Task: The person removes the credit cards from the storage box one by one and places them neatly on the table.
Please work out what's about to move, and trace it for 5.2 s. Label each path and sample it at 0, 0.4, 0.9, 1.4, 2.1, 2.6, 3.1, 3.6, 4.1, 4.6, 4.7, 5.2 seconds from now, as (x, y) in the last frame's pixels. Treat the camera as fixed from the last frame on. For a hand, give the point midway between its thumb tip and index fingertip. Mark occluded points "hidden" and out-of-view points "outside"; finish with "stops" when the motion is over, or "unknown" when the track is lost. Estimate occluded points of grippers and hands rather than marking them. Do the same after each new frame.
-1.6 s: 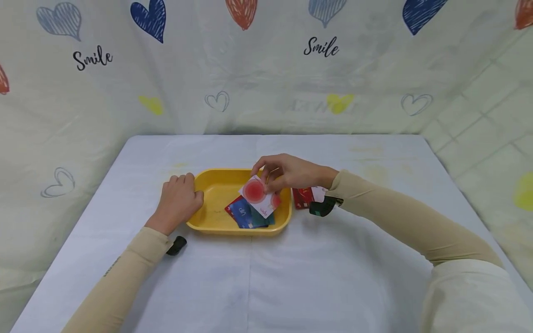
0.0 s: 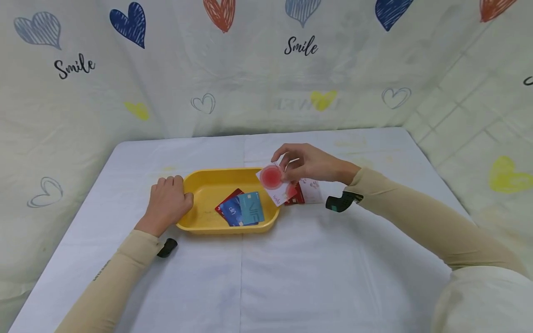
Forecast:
white card with red circles: (277, 184) (286, 184) (296, 179) (305, 177) (314, 177) (320, 177) (325, 177) (330, 180) (332, 183) stops
right hand: (284, 171) (295, 170) (305, 167) (314, 165) (324, 165) (331, 167) (336, 169) (342, 173) (345, 174) (344, 176) stops

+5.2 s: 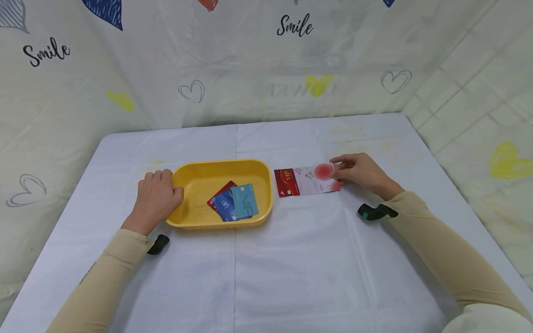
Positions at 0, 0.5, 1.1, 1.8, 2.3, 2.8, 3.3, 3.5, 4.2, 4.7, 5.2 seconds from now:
white card with red circles: (326, 178) (326, 179) (310, 175) (310, 175) (310, 175) (310, 175) (310, 175) (310, 175) (310, 175) (310, 175) hidden
right hand: (338, 168) (340, 167) (332, 155) (308, 156) (292, 159) (275, 160) (258, 166) (252, 168) (239, 176) (232, 177) (235, 184)

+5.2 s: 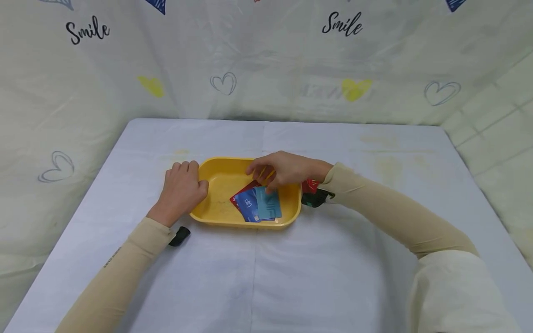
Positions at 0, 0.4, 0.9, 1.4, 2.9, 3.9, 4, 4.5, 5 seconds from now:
right hand: (263, 184) (265, 190) (266, 194) (266, 197) (268, 195) (264, 197) (264, 197) (269, 196) (270, 191)

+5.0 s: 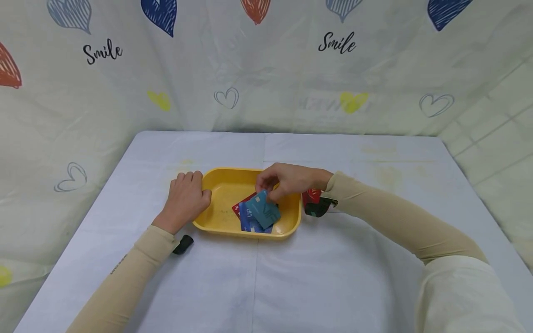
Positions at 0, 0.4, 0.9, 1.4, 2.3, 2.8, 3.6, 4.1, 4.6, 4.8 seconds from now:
teal VIP card: (262, 209) (263, 206) (263, 203) (265, 202) (280, 195) (296, 191) (325, 187) (341, 185) (352, 185) (357, 186)
right hand: (270, 198) (268, 196) (268, 191) (271, 190) (285, 180) (301, 176) (333, 170) (349, 169) (363, 171) (368, 172)

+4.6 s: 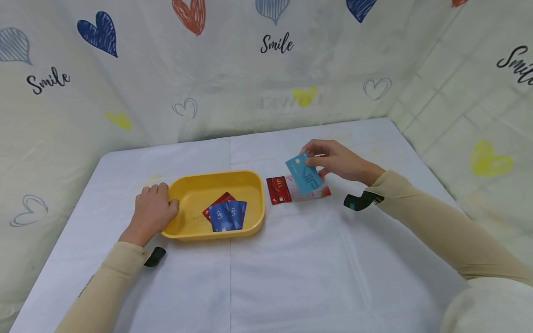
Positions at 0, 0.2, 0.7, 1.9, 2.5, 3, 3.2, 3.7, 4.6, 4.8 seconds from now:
teal VIP card: (304, 173) (309, 173) (322, 174) (337, 172) (337, 176) stops
right hand: (311, 159) (316, 159) (331, 158) (347, 161) (348, 164) (347, 166) (347, 167) (349, 164) (326, 157) (318, 154)

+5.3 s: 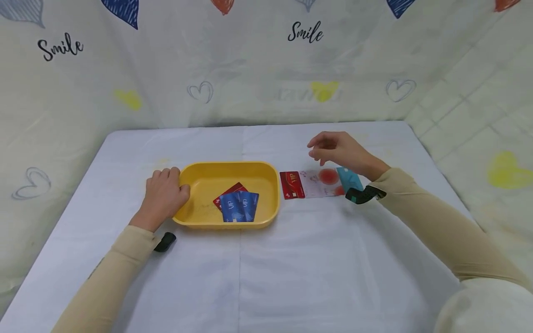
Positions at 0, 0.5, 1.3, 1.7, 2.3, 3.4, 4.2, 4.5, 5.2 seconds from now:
right hand: (316, 150) (295, 149) (269, 158) (258, 168) (242, 179) (231, 199) stops

